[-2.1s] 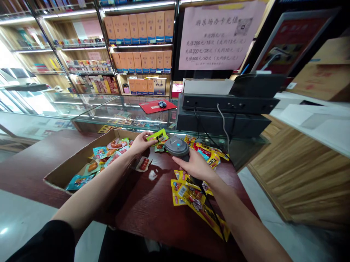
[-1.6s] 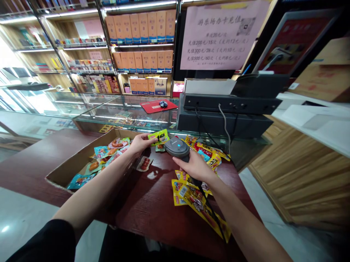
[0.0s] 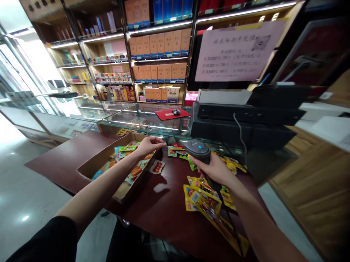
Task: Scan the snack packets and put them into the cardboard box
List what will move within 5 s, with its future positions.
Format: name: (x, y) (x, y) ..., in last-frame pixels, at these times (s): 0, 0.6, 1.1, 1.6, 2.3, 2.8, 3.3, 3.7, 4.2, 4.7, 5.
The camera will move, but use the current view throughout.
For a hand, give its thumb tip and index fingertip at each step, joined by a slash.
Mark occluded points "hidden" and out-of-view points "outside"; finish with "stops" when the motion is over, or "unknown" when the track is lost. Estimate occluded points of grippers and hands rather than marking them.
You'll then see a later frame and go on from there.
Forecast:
gray handheld barcode scanner: (198, 151) (205, 147) (200, 150) (189, 156) (185, 159) (186, 158) (185, 159) (194, 153) (201, 150) stops
lime green snack packet: hidden (182, 151) (179, 145) (166, 142) (165, 148) (161, 143) (115, 148) hidden hidden hidden hidden
left hand: (166, 145)/(164, 145) (176, 154)/(180, 149) (177, 146)/(176, 146) (162, 142)/(162, 141) (164, 146)/(163, 145) (159, 141)/(158, 141) (112, 144)/(112, 145) (136, 146)/(136, 147) (178, 152)/(176, 150) unknown
right hand: (192, 159)/(195, 163) (200, 156)/(200, 157) (196, 159)/(197, 160) (186, 166)/(187, 167) (182, 168)/(180, 166) (182, 169)/(185, 171) (181, 169)/(188, 174) (189, 163)/(193, 166) (196, 159)/(198, 162) stops

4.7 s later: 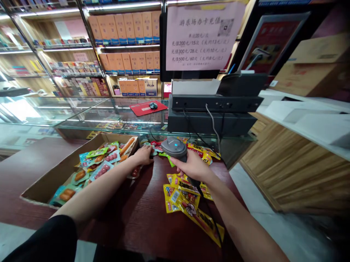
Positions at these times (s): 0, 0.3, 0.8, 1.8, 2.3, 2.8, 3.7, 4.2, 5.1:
gray handheld barcode scanner: (174, 148) (175, 148) (175, 148) (171, 152) (170, 152) (171, 150) (184, 143) (180, 147) (178, 149)
lime green snack packet: hidden (151, 153) (154, 149) (154, 143) (151, 138) (91, 154) hidden hidden hidden
light blue snack packet: hidden hidden hidden hidden hidden hidden hidden (155, 146) (159, 135)
right hand: (170, 159)/(173, 160) (171, 158)/(173, 159) (172, 159)/(174, 159) (168, 162)/(168, 159) (167, 163)/(170, 161) (167, 161)/(173, 164) (180, 153)/(182, 154) (177, 156)/(178, 154) (175, 158)/(178, 157)

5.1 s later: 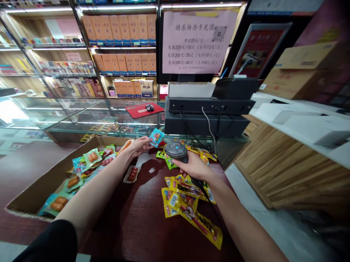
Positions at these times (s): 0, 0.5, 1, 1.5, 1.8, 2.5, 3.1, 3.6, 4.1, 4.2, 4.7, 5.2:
gray handheld barcode scanner: (176, 151) (175, 152) (175, 152) (177, 150) (176, 151) (177, 150) (176, 149) (173, 152) (171, 154) (170, 156) (171, 155) (172, 154)
light blue snack packet: (156, 138) (153, 139) (156, 141) (157, 143) (157, 143) (157, 144) (143, 133) (86, 162) (86, 162) (86, 162) hidden hidden
small yellow sausage packet with a clear side: (132, 174) (132, 174) (132, 174) (132, 174) (132, 174) (132, 174) (132, 174) (132, 174) (136, 172) (138, 172) (145, 154) (152, 150)
left hand: (153, 140)/(150, 139) (154, 139)/(155, 137) (157, 141)/(152, 137) (158, 141)/(153, 140) (157, 142)/(153, 140) (157, 143)/(153, 140) (142, 134)/(140, 132) (90, 140)/(84, 139) (139, 185)/(137, 179) (136, 185)/(138, 177) (147, 159)/(145, 151) (152, 151)/(147, 146)
right hand: (173, 161)/(176, 160) (172, 162)/(174, 160) (172, 162)/(174, 159) (173, 160)/(176, 160) (173, 160)/(175, 159) (173, 159)/(176, 160) (172, 159)/(174, 159) (168, 164)/(172, 165) (168, 169)/(170, 168) (167, 170)/(169, 169) (169, 166)/(172, 166) (170, 165)/(174, 165)

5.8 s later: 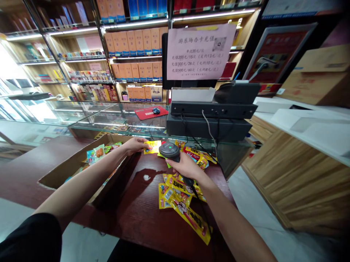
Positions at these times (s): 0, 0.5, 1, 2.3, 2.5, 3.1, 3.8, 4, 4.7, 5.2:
gray handheld barcode scanner: (170, 151) (169, 151) (166, 154) (181, 147) (175, 147) (157, 151) (156, 152) (156, 152) (166, 144) (175, 149)
small yellow sausage packet with a clear side: (153, 147) (137, 143) (81, 169) stops
lime green snack packet: (161, 154) (161, 154) (161, 154) (160, 153) (151, 146) (142, 142) (143, 143) (143, 143) (100, 150) hidden
left hand: (152, 148)/(150, 144) (136, 143)/(134, 141) unknown
right hand: (166, 160)/(170, 163) (165, 161)/(168, 159) (162, 162)/(166, 163) (177, 154)/(179, 155) (170, 156)/(174, 157) (155, 161)/(158, 161) (153, 161)/(157, 162) (153, 161)/(157, 161) (159, 154)/(164, 157) (169, 158)/(174, 160)

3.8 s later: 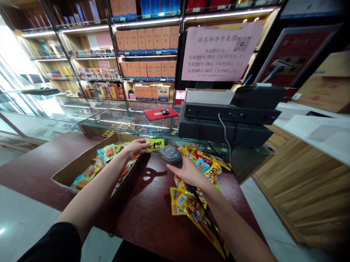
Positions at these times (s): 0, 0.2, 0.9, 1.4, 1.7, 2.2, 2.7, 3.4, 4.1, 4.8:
gray handheld barcode scanner: (171, 156) (171, 155) (182, 149) (192, 154) (197, 157) (182, 158) (171, 165) (172, 164) (167, 161) (183, 163)
lime green snack packet: (155, 145) (155, 145) (112, 150) hidden hidden hidden hidden hidden hidden hidden
red snack packet: (169, 147) (169, 147) (169, 147) (169, 147) (170, 148) (159, 146) (158, 149) (158, 150) (123, 143) (113, 153)
left hand: (152, 146)/(152, 143) (152, 145)/(151, 143) (109, 137)/(108, 136) (161, 146)/(161, 143) (165, 151)/(167, 148) (155, 145)/(155, 145) (151, 147)/(151, 146) (150, 147)/(150, 146) (113, 141)/(114, 140) (145, 147)/(146, 147)
right hand: (168, 165)/(171, 167) (168, 165)/(171, 166) (175, 158)/(179, 161) (186, 163)/(190, 166) (190, 166)/(192, 168) (175, 167)/(178, 170) (163, 173)/(166, 177) (164, 172)/(168, 175) (157, 170)/(163, 173) (173, 172)/(177, 176)

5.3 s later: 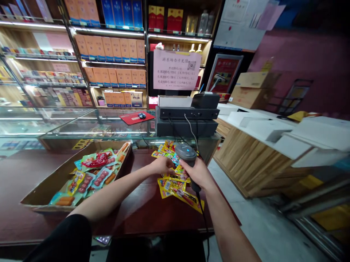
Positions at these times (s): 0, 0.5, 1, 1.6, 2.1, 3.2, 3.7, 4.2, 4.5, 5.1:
gray handheld barcode scanner: (185, 153) (184, 152) (158, 150) (156, 149) (157, 150) (179, 159) (185, 164) (166, 163) stops
long yellow snack packet: (175, 175) (169, 171) (145, 152) (143, 153) (143, 154) (99, 177) stops
small yellow snack packet: hidden (143, 171) (143, 171) (143, 171) (143, 171) (143, 171) (145, 164) (147, 157) (154, 156) (155, 157)
left hand: (174, 173)/(173, 170) (162, 178)/(166, 170) (145, 158)/(144, 156) (148, 158)/(145, 154) (148, 159)/(145, 155) (120, 157)/(118, 155) unknown
right hand: (180, 160)/(182, 164) (178, 159)/(180, 162) (153, 158)/(156, 160) (150, 157)/(153, 160) (152, 158)/(155, 160) (173, 169)/(175, 169) (180, 174)/(182, 175) (162, 174)/(163, 171) (160, 173)/(162, 171) (161, 170)/(164, 172)

